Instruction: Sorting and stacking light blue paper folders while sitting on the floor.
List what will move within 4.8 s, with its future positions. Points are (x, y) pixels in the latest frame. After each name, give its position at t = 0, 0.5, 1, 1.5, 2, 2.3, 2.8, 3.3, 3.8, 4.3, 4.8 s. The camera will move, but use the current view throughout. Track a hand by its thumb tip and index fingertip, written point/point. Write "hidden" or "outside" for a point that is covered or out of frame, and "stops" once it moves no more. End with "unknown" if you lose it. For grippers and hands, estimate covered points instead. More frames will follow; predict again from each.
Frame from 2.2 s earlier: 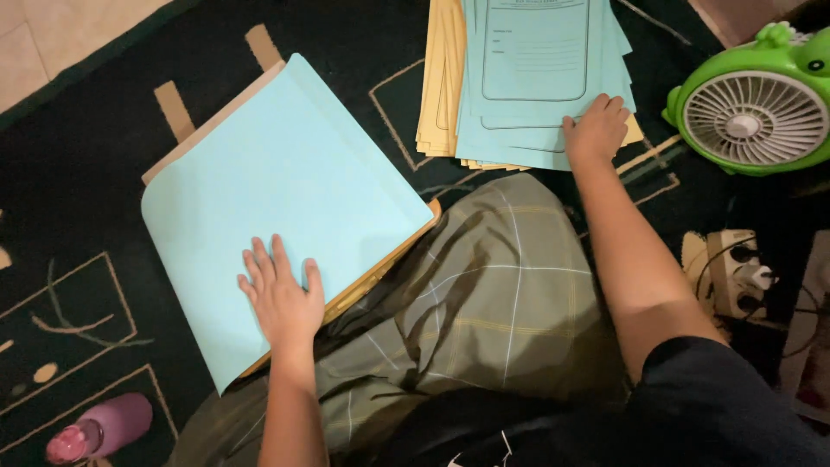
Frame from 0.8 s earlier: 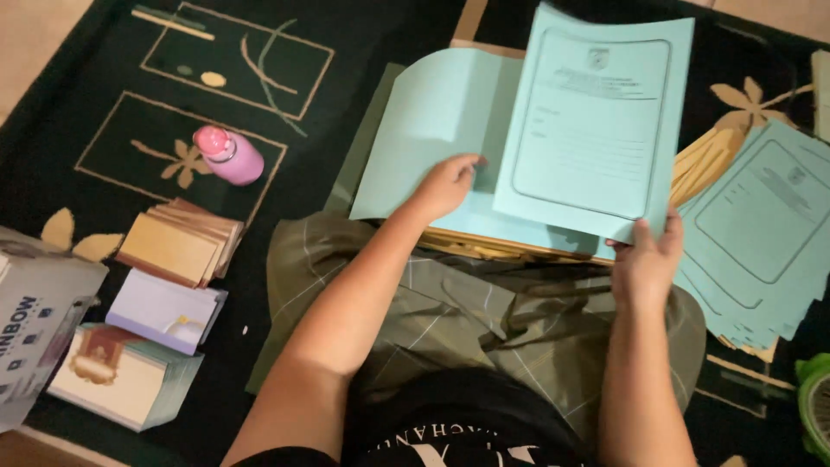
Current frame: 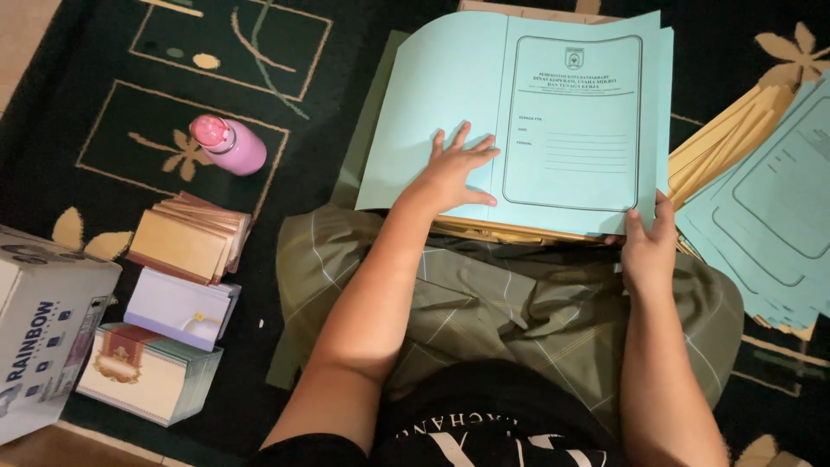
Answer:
light blue printed paper folder: (576, 125) (575, 125) (576, 125) (575, 123) (574, 124) (573, 122) (576, 106) (516, 132) (511, 127) (520, 125) (509, 126)
left hand: (497, 207)/(499, 151) (497, 206)/(499, 154) (497, 199)/(497, 153) (495, 198)/(498, 152) (496, 198)/(498, 151) (490, 200)/(495, 152) (488, 201)/(496, 139) (385, 162)/(381, 129) (494, 156)/(502, 125) stops
right hand: (638, 211)/(650, 190) (635, 211)/(649, 190) (639, 213)/(652, 192) (634, 210)/(645, 190) (632, 210)/(651, 194) (631, 205)/(647, 189) (553, 167)/(541, 168) (494, 188)/(495, 163) (495, 193)/(501, 164) (546, 172)/(564, 144) (571, 173)/(595, 149)

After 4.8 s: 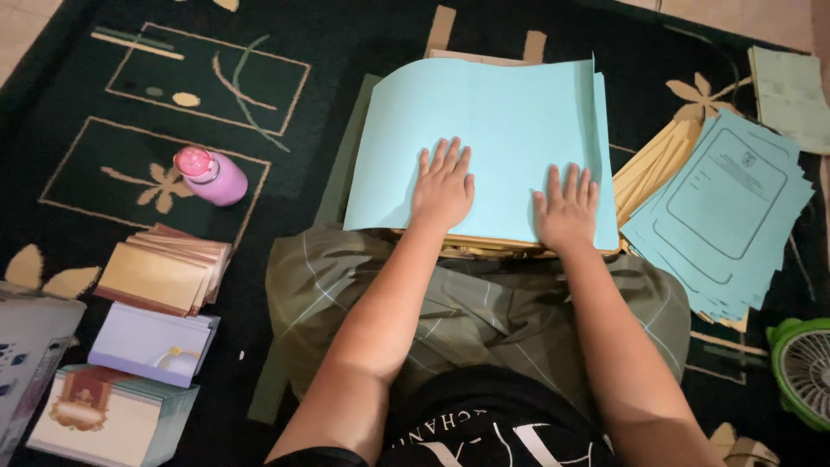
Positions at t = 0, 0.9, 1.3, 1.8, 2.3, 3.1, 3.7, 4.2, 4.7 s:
light blue printed paper folder: (477, 150) (477, 148) (473, 150) (478, 145) (472, 157) (485, 152) (493, 152) (475, 148) (438, 156)
left hand: (470, 178)/(466, 150) (470, 174)/(465, 146) (469, 174)/(463, 144) (473, 170)/(464, 141) (475, 172)/(466, 139) (483, 97)/(480, 72) (502, 131)/(492, 99) (500, 205)/(489, 175) (590, 205)/(584, 169)
right hand: (535, 191)/(554, 169) (573, 177)/(592, 153) (568, 133)/(587, 115) (574, 160)/(589, 132) (563, 92)/(579, 71) (583, 178)/(604, 154) (584, 175)/(603, 153) (584, 198)/(606, 171) (743, 254)/(751, 249)

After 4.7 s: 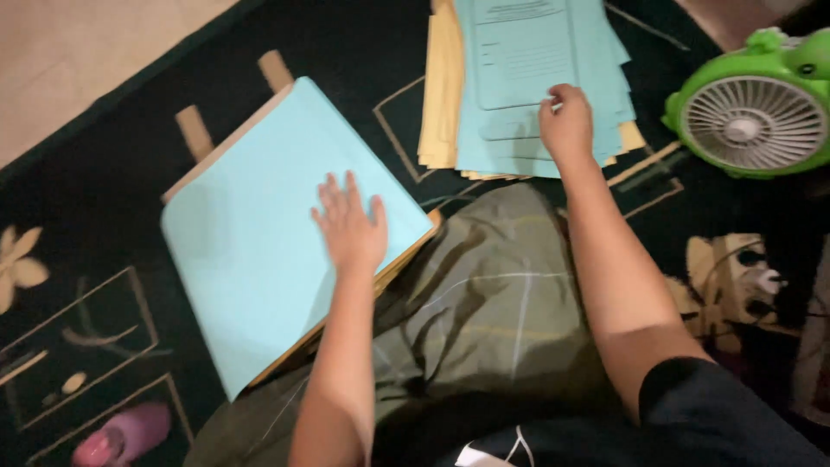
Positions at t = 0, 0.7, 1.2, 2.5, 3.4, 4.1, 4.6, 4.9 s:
light blue printed paper folder: (529, 49) (529, 49) (527, 78) (409, 43) (318, 191) (312, 190) stops
left hand: (376, 203)/(347, 178) (375, 204)/(345, 179) (373, 202)/(344, 176) (355, 203)/(333, 183) (289, 280)/(284, 262) (287, 291)/(271, 268) (299, 293)/(274, 268) (301, 294)/(274, 265)
right hand: (547, 104)/(549, 93) (550, 123)/(584, 99) (590, 118)/(594, 126) (429, 107)/(395, 62) (404, 209)/(403, 197) (403, 212)/(392, 192) stops

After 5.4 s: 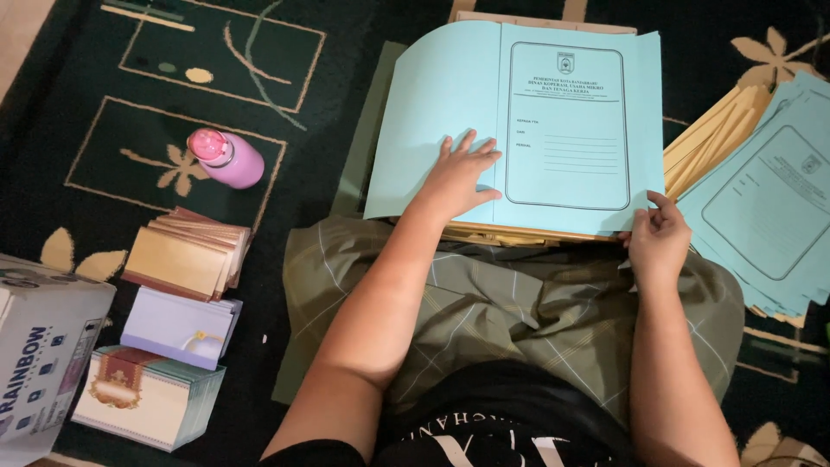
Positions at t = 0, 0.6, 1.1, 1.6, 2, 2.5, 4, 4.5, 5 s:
light blue printed paper folder: (576, 126) (575, 125) (576, 124) (575, 125) (574, 120) (575, 94) (517, 125) (525, 126) (517, 126)
left hand: (496, 198)/(497, 155) (495, 199)/(499, 156) (496, 199)/(500, 156) (495, 199)/(498, 156) (493, 197)/(497, 156) (494, 200)/(497, 157) (499, 160)/(501, 132) stops
right hand: (642, 215)/(647, 196) (643, 213)/(647, 196) (644, 213)/(648, 195) (636, 213)/(650, 199) (700, 184)/(649, 171) (543, 162)/(526, 161) (537, 187)/(565, 160) (584, 184)/(620, 168) (609, 193)/(660, 183)

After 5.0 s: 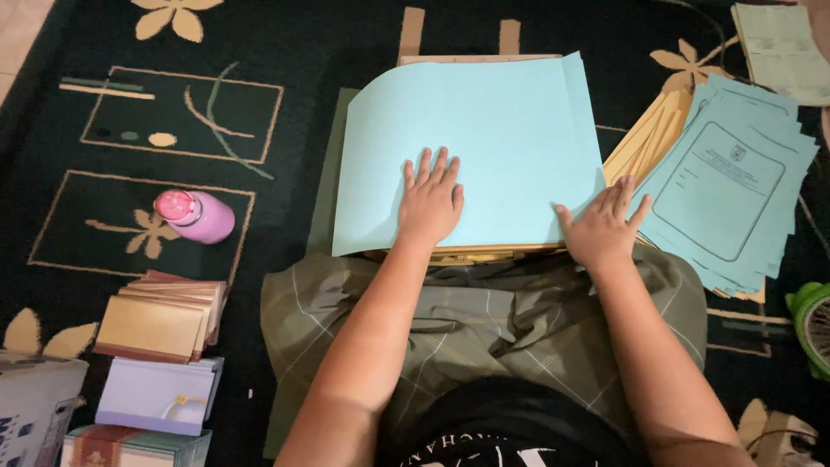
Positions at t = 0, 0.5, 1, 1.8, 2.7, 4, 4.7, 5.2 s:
light blue printed paper folder: (469, 153) (463, 152) (461, 148) (459, 148) (464, 148) (445, 162) (397, 163) (397, 163)
light blue printed paper folder: (720, 189) (720, 189) (720, 189) (720, 189) (720, 189) (720, 189) (720, 189) (700, 202)
left hand: (459, 188)/(456, 160) (456, 188)/(452, 159) (456, 188)/(452, 159) (457, 185)/(447, 154) (454, 179)/(440, 146) (478, 152)/(469, 117) (626, 227)/(634, 208) (622, 235)/(611, 225)
right hand: (566, 203)/(610, 187) (530, 160)/(561, 131) (542, 170)/(568, 142) (551, 146)/(571, 119) (560, 156)/(577, 121) (559, 188)/(576, 154) (712, 230)/(713, 212) (699, 264)/(729, 273)

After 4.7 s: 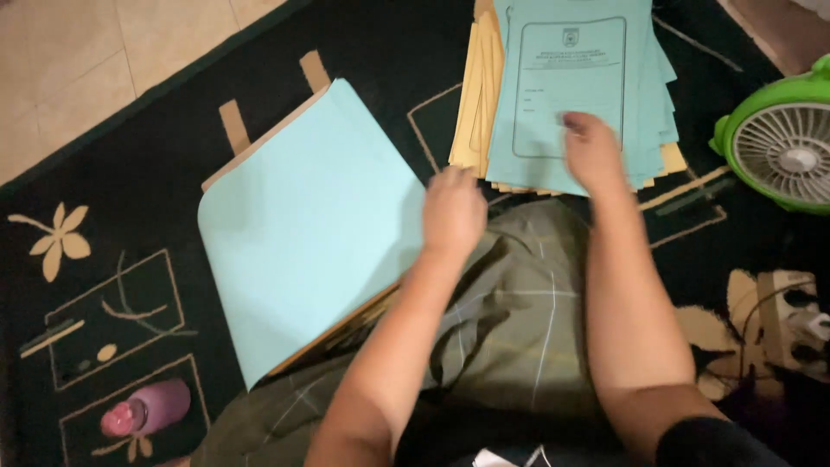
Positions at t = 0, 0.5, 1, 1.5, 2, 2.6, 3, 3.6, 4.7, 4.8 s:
light blue printed paper folder: (571, 88) (571, 101) (574, 99) (578, 93) (464, 104) (350, 171) (346, 188) (343, 189) stops
left hand: (477, 196)/(474, 174) (515, 179)/(504, 173) (511, 173)/(506, 174) (524, 169)/(513, 145) (375, 222)/(368, 220) (285, 291)/(273, 276) (313, 285)/(304, 261) (320, 295)/(307, 264) (329, 299)/(307, 264) (332, 295)/(312, 261)
right hand: (573, 138)/(566, 118) (597, 165)/(637, 153) (600, 163)/(636, 157) (599, 159)/(629, 160) (525, 148)/(523, 113) (430, 208)/(429, 184) (433, 218)/(433, 192) (431, 220)/(429, 195) (404, 205)/(376, 195) (375, 221)/(361, 210)

